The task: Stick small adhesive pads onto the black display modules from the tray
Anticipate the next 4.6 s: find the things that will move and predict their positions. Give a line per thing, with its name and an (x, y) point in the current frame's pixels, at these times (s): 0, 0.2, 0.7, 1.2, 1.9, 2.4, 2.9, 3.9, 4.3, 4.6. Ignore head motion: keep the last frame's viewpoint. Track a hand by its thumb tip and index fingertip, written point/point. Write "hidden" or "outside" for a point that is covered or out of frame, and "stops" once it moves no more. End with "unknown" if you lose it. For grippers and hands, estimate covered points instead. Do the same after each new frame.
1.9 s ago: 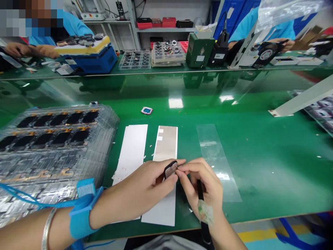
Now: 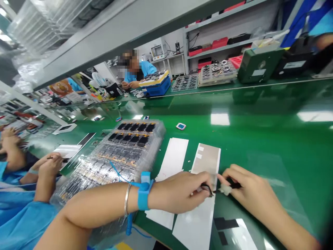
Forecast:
black tweezers with taped grip: (229, 187) (220, 182) (218, 179) (223, 175) (224, 177) (237, 199) (215, 238) (216, 207) (222, 206) (219, 207)
black display module: (207, 189) (200, 180) (201, 150) (202, 128) stops
black display module: (134, 140) (134, 140) (134, 140) hidden hidden (191, 220) (191, 213) outside (191, 216) (189, 214)
left hand: (206, 191)/(213, 194) (202, 186)/(208, 190) (218, 126)/(218, 123) unknown
right hand: (222, 176)/(230, 186) (221, 175)/(225, 183) (217, 176)/(222, 182) (224, 172)/(226, 182) (218, 175)/(223, 184) (219, 185)/(219, 190) (206, 212)/(203, 216) (207, 197)/(205, 199) (204, 207)/(201, 205) (205, 211)/(206, 207)

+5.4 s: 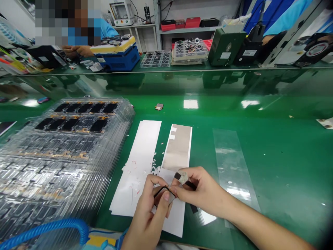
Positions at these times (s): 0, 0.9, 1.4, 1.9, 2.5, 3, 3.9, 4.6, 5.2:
black tweezers with taped grip: (187, 182) (184, 189) (202, 160) (202, 149) (205, 149) (209, 151) (209, 174) stops
black display module: (163, 194) (163, 193) (170, 196) (179, 196) (181, 186) (172, 184) (164, 188) stops
small grey adhesive pad: hidden hidden hidden hidden hidden (175, 165) (163, 185) stops
left hand: (166, 187)/(166, 190) (166, 185)/(166, 189) (173, 192)/(174, 191) (178, 197)/(187, 190) (178, 188)/(189, 183) (174, 185)/(179, 183) (159, 174)/(162, 183) stops
right hand: (169, 190)/(175, 199) (176, 195)/(177, 197) (189, 161)/(180, 171) (186, 153)/(188, 155) (187, 152)/(193, 156) (193, 154)/(200, 154) (188, 175)/(190, 177) stops

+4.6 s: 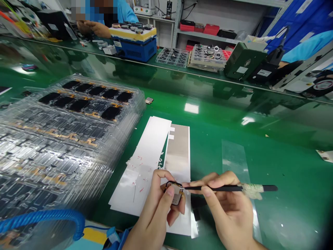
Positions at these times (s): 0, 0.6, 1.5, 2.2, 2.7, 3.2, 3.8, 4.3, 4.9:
black tweezers with taped grip: (230, 188) (230, 188) (250, 180) (241, 215) (242, 216) (257, 221) outside outside outside
black display module: (174, 192) (174, 193) (173, 195) (192, 218) (194, 217) (193, 216) (187, 206) (183, 201) (184, 198)
left hand: (171, 178)/(171, 187) (171, 178)/(171, 187) (180, 187)/(172, 191) (192, 216)/(194, 222) (192, 217)/(195, 225) (193, 217)/(196, 218) (188, 204)/(200, 196) (184, 197)/(194, 171) (184, 199)/(192, 170)
right hand: (205, 185)/(210, 188) (204, 186)/(209, 187) (220, 173)/(228, 173) (218, 214)/(218, 211) (217, 214)/(218, 212) (233, 215)/(241, 218) (224, 243)/outside (209, 221)/(224, 238) (208, 216)/(222, 230)

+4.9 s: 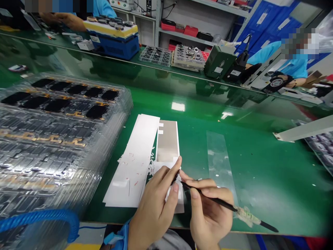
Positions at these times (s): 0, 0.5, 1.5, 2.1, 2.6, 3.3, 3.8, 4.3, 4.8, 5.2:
black tweezers with taped grip: (229, 207) (227, 203) (221, 207) (221, 207) (221, 208) (204, 104) (195, 114) (201, 169) (188, 206) (181, 199)
black display module: (175, 179) (175, 178) (174, 177) (175, 179) (175, 177) (193, 108) (204, 108) stops
black display module: (57, 104) (57, 104) (57, 104) (57, 104) (57, 104) (57, 104) (69, 106) (86, 108) (167, 178) (162, 177)
left hand: (176, 183)/(180, 157) (176, 181)/(181, 157) (175, 182)/(182, 157) (175, 181)/(182, 157) (175, 181)/(182, 157) (84, 246)/(100, 189) (62, 102)/(56, 96) (81, 120)/(86, 127) (168, 176)/(171, 182) (166, 176)/(170, 176)
right hand: (196, 190)/(205, 196) (195, 188)/(203, 193) (192, 190)/(199, 196) (193, 191)/(200, 196) (193, 190)/(198, 195) (193, 109)/(195, 113) (189, 121)/(193, 122) (188, 170)/(189, 176) (182, 183)/(178, 185) (178, 177)/(171, 174)

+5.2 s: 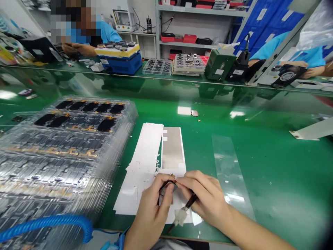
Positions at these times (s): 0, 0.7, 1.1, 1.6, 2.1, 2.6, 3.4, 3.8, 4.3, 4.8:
black tweezers with taped grip: (186, 208) (187, 197) (186, 179) (192, 175) (192, 175) (192, 175) (191, 177) (204, 152) (200, 153) (201, 154)
black display module: (168, 185) (171, 185) (156, 187) (165, 191) (168, 191) (167, 190) (167, 189) (172, 189) (178, 187) (178, 185)
left hand: (171, 183)/(176, 183) (173, 187)/(179, 188) (159, 181)/(159, 184) (168, 186)/(169, 187) (170, 187)/(169, 190) (170, 188)/(169, 190) (170, 185)/(170, 188) (172, 189)/(176, 187) (178, 189)/(184, 186) (177, 187)/(185, 182)
right hand: (183, 184)/(176, 181) (182, 179)/(178, 183) (186, 181)/(179, 184) (177, 182)/(183, 185) (174, 185)/(175, 192) (172, 189)/(175, 190) (173, 185)/(176, 192) (197, 155)/(192, 169) (186, 155)/(190, 157) (189, 154)/(192, 156)

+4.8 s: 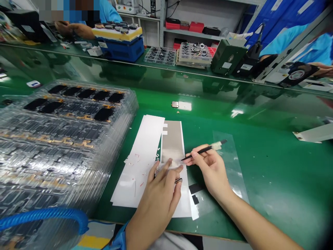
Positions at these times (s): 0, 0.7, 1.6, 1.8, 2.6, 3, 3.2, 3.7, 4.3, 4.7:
black tweezers with taped grip: (204, 150) (224, 170) (223, 170) (223, 169) (222, 173) (248, 155) (231, 186) (228, 188) (229, 188) (248, 192)
black display module: (178, 181) (176, 177) (175, 177) (175, 177) (172, 179) (179, 183) (189, 191) (192, 195) stops
small grey adhesive pad: (177, 161) (179, 176) (177, 176) (178, 175) hidden hidden hidden hidden hidden hidden
left hand: (177, 182)/(185, 177) (170, 170)/(174, 172) (171, 170)/(175, 174) (171, 171)/(175, 174) (176, 171)/(171, 175) (182, 180)/(180, 182) (190, 190)/(193, 193) (196, 197)/(197, 199) (196, 197)/(196, 200) (198, 198)/(202, 198)
right hand: (192, 150)/(194, 152) (200, 167)/(208, 169) (199, 168)/(205, 170) (199, 168)/(205, 170) (199, 174)/(202, 176) (220, 159)/(225, 158) (215, 186)/(216, 185) (212, 193)/(212, 192) (212, 193)/(213, 193) (228, 189)/(232, 191)

